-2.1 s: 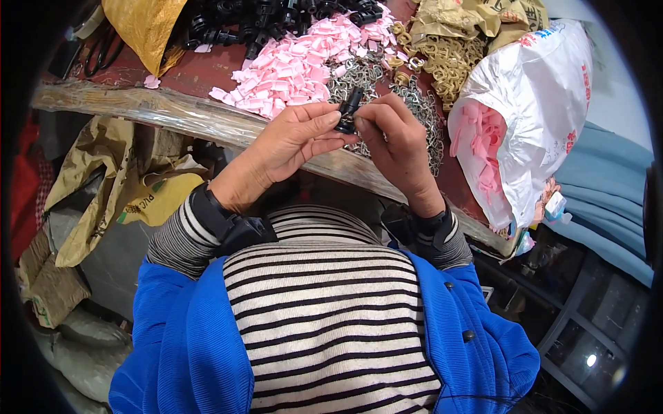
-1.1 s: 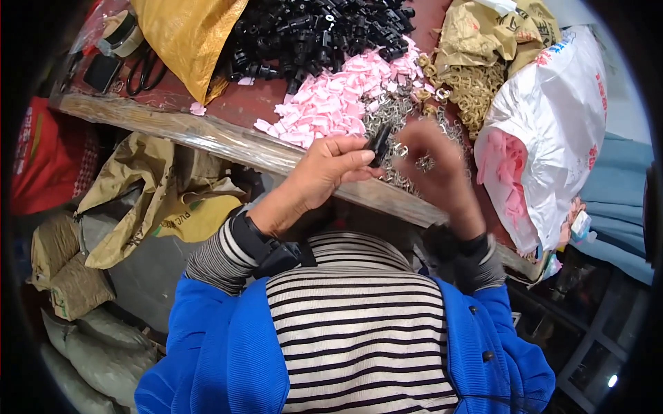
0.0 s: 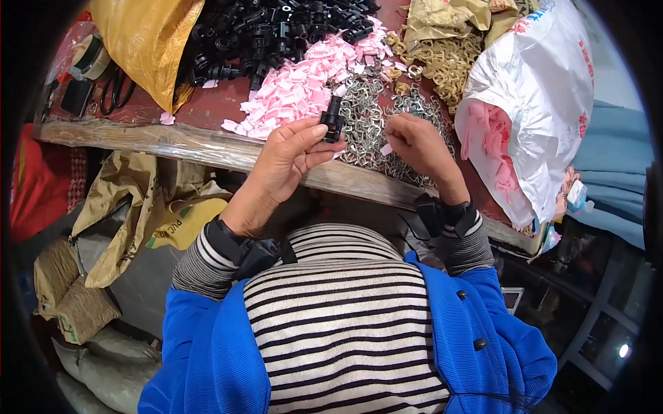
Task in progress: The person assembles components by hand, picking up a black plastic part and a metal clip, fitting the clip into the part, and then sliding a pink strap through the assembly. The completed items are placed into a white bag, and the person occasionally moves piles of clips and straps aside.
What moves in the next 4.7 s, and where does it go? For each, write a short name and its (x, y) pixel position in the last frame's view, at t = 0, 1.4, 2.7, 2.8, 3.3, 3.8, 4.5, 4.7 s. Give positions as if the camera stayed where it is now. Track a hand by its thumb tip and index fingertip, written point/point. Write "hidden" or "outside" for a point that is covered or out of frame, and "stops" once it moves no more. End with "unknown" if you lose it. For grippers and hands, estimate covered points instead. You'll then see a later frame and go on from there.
black plastic part: (333, 119) (344, 122) (324, 119) (322, 113) (330, 112) (331, 114) (346, 142) (346, 149)
tan plastic clip: hidden (362, 116) (321, 125) (321, 119) (333, 120) (333, 121) (346, 138) (345, 142)
small pink plastic tab: hidden hidden hidden hidden (350, 105) (365, 112) (352, 140) (349, 149)
left hand: (320, 127)/(332, 124) (331, 130)/(341, 125) (313, 123)/(328, 125) (310, 119)/(325, 120) (325, 122)/(331, 117) (324, 122)/(332, 119) (336, 140)/(345, 138) (341, 147)/(351, 146)
right hand: (391, 136)/(390, 125) (380, 102)/(365, 106) (351, 93)/(347, 86) (350, 94)/(347, 86) (352, 111)/(347, 107) (367, 116)/(356, 105) (359, 135)/(354, 124) (358, 144)/(356, 134)

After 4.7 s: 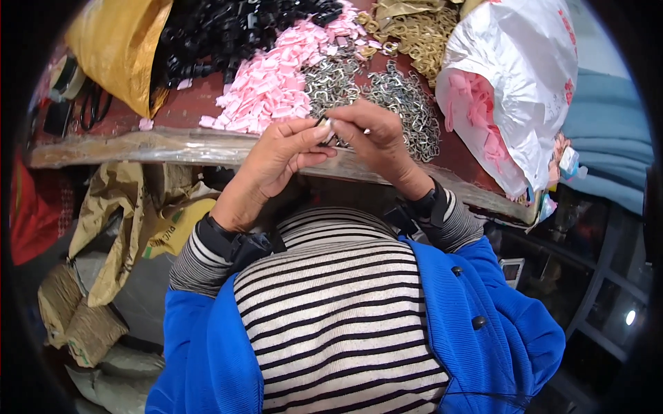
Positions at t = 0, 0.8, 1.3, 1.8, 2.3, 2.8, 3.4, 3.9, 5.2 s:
black plastic part: (325, 130) (322, 137) (319, 130) (312, 107) (317, 111) (329, 138) (331, 133) (332, 127) hidden
small pink plastic tab: (328, 130) hidden hidden (306, 113) (313, 112) (333, 138) hidden hidden hidden
pink casing with strap: hidden hidden hidden hidden (425, 115) (367, 137) (362, 134) (365, 144) (514, 192)
left hand: (319, 129)/(330, 127) (316, 126)/(329, 129) (317, 124)/(327, 127) (304, 112)/(314, 107) (308, 110)/(314, 105) (336, 144)/(337, 133) (331, 134)/(336, 124) (341, 130)/(342, 113) (241, 42)/(232, 28)
right hand: (337, 124)/(333, 114) (333, 133)/(330, 122) (386, 115)/(386, 99) (444, 78)/(442, 75) (424, 115)/(419, 106) (367, 126)/(351, 127) (371, 129)/(352, 109) (363, 163)/(344, 106) (525, 188)/(511, 169)

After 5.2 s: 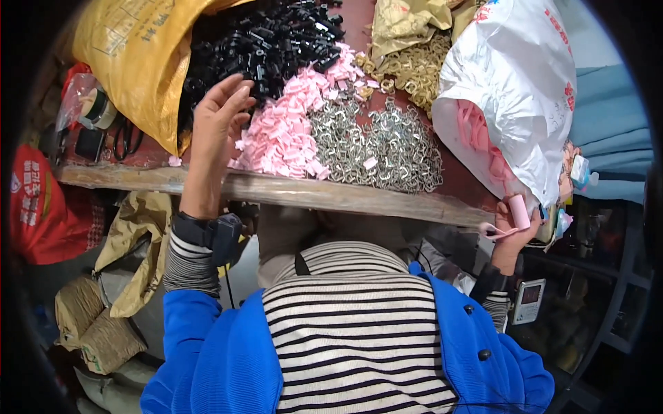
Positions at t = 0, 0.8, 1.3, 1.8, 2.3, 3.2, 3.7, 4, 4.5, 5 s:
pink casing with strap: (519, 212) (207, 122) (183, 136) (438, 190) hidden hidden hidden hidden hidden hidden
black plastic part: hidden hidden hidden hidden hidden (237, 90) (261, 132) (258, 132) (255, 120) (299, 150)
small metal clip: hidden hidden hidden hidden hidden hidden hidden hidden (343, 132) (320, 144)
left hand: (254, 93)/(246, 78) (196, 125)/(214, 118) (182, 149)/(197, 118) (268, 109)/(258, 90) (233, 91)/(226, 78) (237, 94)/(231, 86) (250, 138)/(253, 114) (252, 137)/(264, 114) (258, 124)/(259, 113) (308, 145)/(315, 145)
right hand: (529, 207)/(514, 190) (240, 135)/(230, 102) (316, 171)/(250, 99) (436, 204)/(437, 173) (475, 317)/(482, 316) (398, 141)/(398, 131) (367, 113)/(372, 112) (368, 115)/(371, 114) (342, 132)/(340, 135) (328, 143)/(329, 140)

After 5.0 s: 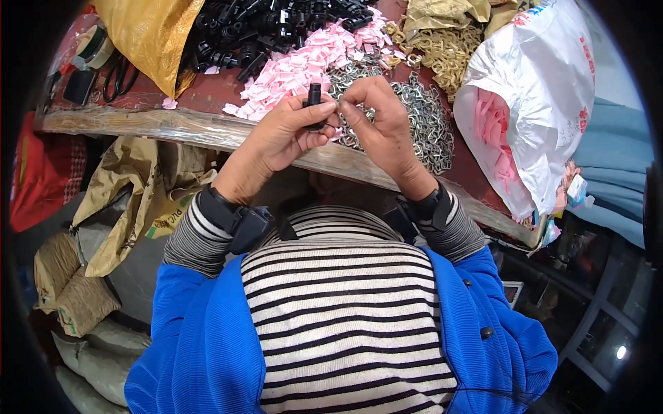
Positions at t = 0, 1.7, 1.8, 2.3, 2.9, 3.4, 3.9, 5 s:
black plastic part: (314, 106) (264, 118) (272, 114) (320, 110) (339, 133) (349, 140) (347, 147) (339, 121)
left hand: (326, 101)/(332, 103) (253, 130)/(269, 121) (255, 116)/(271, 107) (302, 115)/(319, 111) (325, 128)/(341, 131) (340, 143)/(349, 139) (341, 149)/(351, 145) (324, 127)/(340, 121)

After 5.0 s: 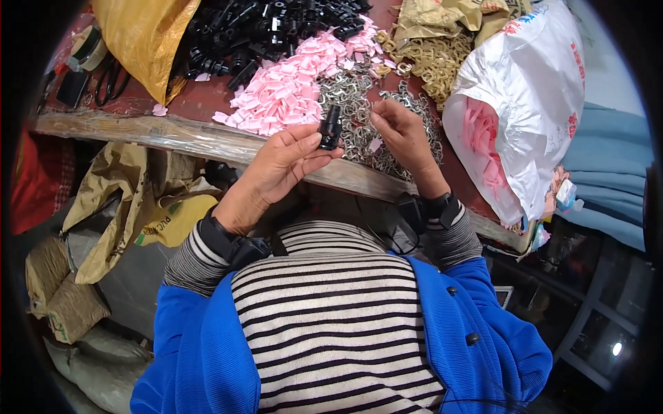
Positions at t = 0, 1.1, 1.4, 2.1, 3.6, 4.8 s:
black plastic part: (330, 127) (347, 124) (346, 124) (339, 118) (338, 118) (343, 122)
left hand: (316, 133)/(331, 127) (331, 130)/(346, 123) (331, 130)/(345, 123) (324, 125)/(343, 120) (324, 125)/(341, 118) (330, 126)/(344, 127)
right hand: (372, 117)/(375, 113) (358, 138)/(356, 133) (360, 138)/(356, 135) (354, 135)/(346, 133) (361, 124)/(360, 128) (354, 133)/(357, 128)

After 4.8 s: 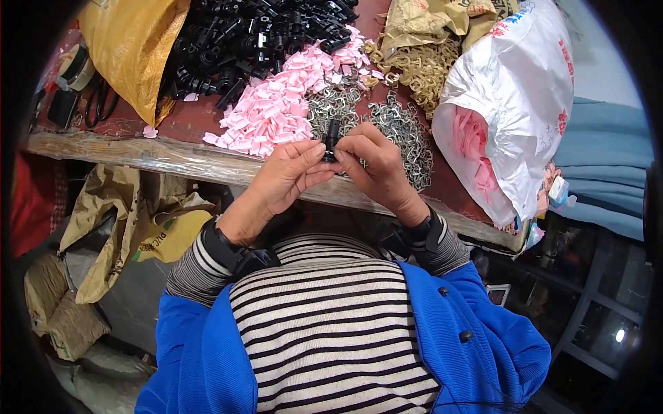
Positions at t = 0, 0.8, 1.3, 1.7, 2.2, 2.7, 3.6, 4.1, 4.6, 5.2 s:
black plastic part: (330, 142) (330, 144) (327, 137) (329, 138) (332, 139) (334, 140) (325, 139) (321, 137) (330, 142) (341, 157)
tan plastic clip: hidden (366, 84) (361, 119) (343, 145) (345, 141) (351, 140) (326, 145) (322, 142) (333, 149) hidden
small pink plastic tab: (356, 171) (356, 171) (356, 171) (356, 171) (356, 171) (356, 171) (356, 171) (355, 163) (353, 154) (345, 165)
left hand: (318, 147)/(332, 146) (321, 152)/(331, 147) (319, 146)/(331, 138) (318, 150)/(329, 136) (319, 151)/(329, 138) (321, 148)/(331, 142) (315, 144)/(329, 143) (310, 142)/(322, 139) (324, 149)/(325, 138) (332, 159)/(339, 149)
right hand: (342, 153)/(345, 149) (369, 96)/(371, 90) (368, 114)/(364, 120) (342, 133)/(338, 144) (349, 141)/(350, 141) (363, 131)/(360, 140) (361, 156)/(365, 150) (361, 168)/(361, 161) (362, 156)/(358, 151) (349, 156)/(351, 145)

